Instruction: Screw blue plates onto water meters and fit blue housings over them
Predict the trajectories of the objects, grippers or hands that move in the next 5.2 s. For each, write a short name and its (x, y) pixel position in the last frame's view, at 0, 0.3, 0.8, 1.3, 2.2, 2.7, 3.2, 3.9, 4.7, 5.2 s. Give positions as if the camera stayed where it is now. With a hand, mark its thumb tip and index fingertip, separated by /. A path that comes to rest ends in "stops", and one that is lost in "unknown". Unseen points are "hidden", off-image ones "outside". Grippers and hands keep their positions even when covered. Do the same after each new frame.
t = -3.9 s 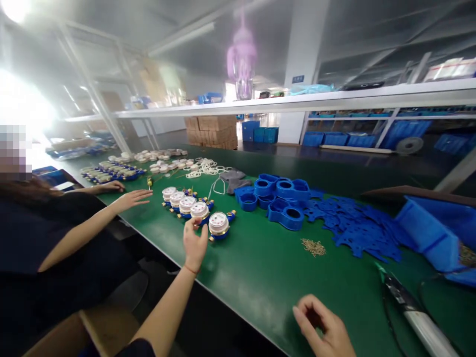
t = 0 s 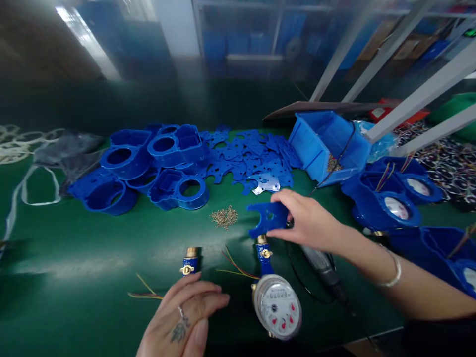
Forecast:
water meter with white dial and blue body: hidden (192, 268) (180, 328) (180, 328) (180, 328) (180, 328) (180, 328) (195, 307) (210, 286) (209, 288)
flat blue plastic plate: (269, 216) (280, 249) (266, 260) (266, 260) (271, 257) stops
black and silver electric screwdriver: (320, 262) (320, 262) (320, 262) (320, 262) (309, 247) (314, 245) outside (351, 177) (307, 178) (297, 175)
right hand: (268, 218)/(269, 195) (282, 250)/(285, 254) (271, 252)/(262, 239) (275, 250)/(262, 238) (301, 244)/(298, 219) (311, 252)/(316, 234) (454, 317)/outside (315, 182)/(317, 159) (278, 174)/(282, 172) (276, 171)/(277, 168)

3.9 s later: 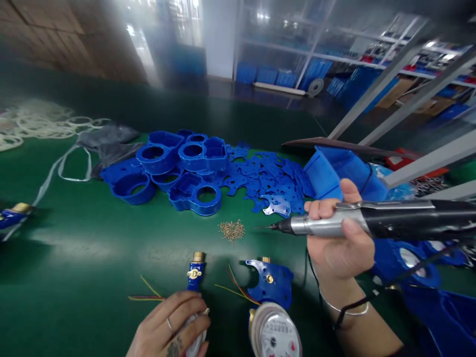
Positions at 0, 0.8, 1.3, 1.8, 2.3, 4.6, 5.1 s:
water meter with white dial and blue body: (189, 320) (207, 301) (206, 304) (204, 306) (196, 322) stops
black and silver electric screwdriver: (372, 219) (317, 205) (311, 201) (309, 201) (366, 215) hidden hidden
right hand: (338, 217)/(342, 196) (298, 200)/(301, 199) (296, 197)/(297, 194) (294, 197)/(295, 193) (383, 205)/(362, 198) unknown

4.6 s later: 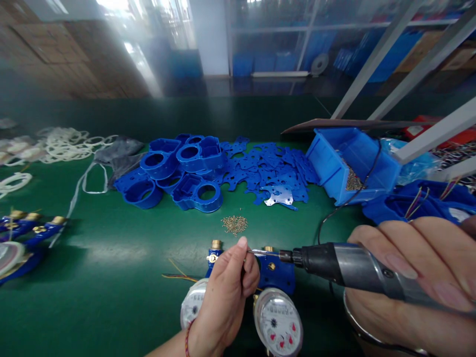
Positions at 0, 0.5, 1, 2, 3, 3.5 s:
water meter with white dial and blue body: (277, 318) (277, 318) (275, 301) (276, 301) (273, 301) (272, 301)
black and silver electric screwdriver: hidden hidden (387, 303) (373, 311) (361, 306) (360, 301)
left hand: (251, 236)/(246, 274) (236, 256)/(229, 294) outside outside/(310, 350) (323, 356)/(311, 348) outside/(311, 348)

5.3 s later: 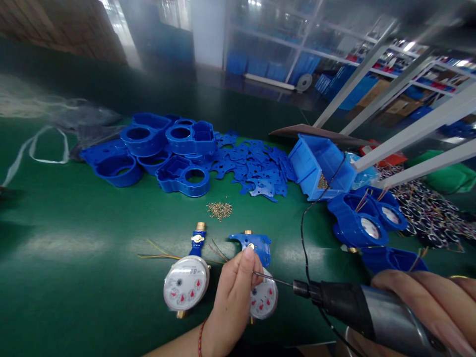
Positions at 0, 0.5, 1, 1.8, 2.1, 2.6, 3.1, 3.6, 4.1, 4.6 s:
water meter with white dial and blue body: (263, 293) (263, 293) (257, 279) (253, 275) (252, 275) (252, 274) (252, 275) (252, 275) (254, 274) (256, 287)
black and silver electric screwdriver: hidden hidden (384, 270) (328, 229) (324, 233) (319, 233) (317, 233) (315, 233) (356, 227) (299, 191)
left hand: (250, 248)/(254, 282) (253, 255)/(257, 281) (287, 324)/(285, 308) (279, 305)/(282, 297) (277, 306)/(281, 297) (277, 306)/(281, 299) (277, 304)/(280, 299) (276, 304)/(280, 299) (286, 314)/(283, 295) (217, 281)/(227, 275)

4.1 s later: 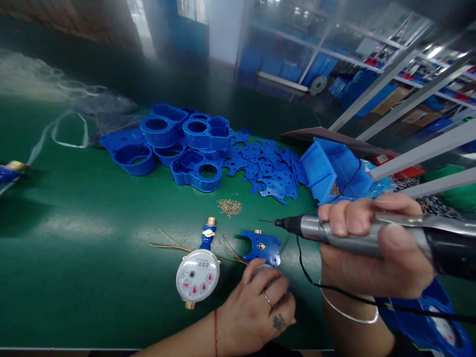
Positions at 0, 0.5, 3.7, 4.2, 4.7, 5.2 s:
water meter with white dial and blue body: (263, 275) (265, 285) stops
black and silver electric screwdriver: (402, 240) (319, 196) hidden hidden (352, 225) (351, 211)
left hand: (296, 318)/(293, 299) (232, 278)/(241, 274) (248, 234)/(240, 231) (237, 260)/(222, 226) (130, 260)/(104, 220) (160, 249)/(157, 234)
right hand: (370, 224)/(372, 206) (299, 188)/(301, 187) unknown

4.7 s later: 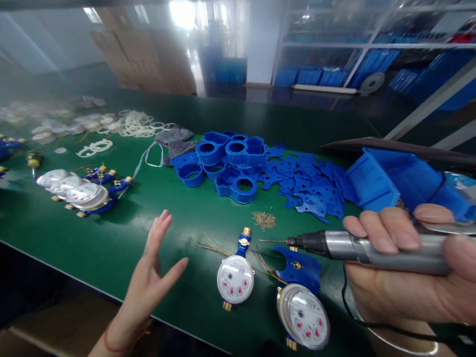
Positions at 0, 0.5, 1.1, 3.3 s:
black and silver electric screwdriver: (402, 252) (400, 237) outside hidden
flat blue plastic plate: (312, 206) (312, 206) (312, 206) (319, 218)
left hand: (188, 252)/(176, 219) (208, 247)/(206, 235) (285, 196)/(281, 190) (305, 216)/(308, 216)
right hand: (457, 239)/(420, 220) (414, 224)/(402, 215) outside unknown

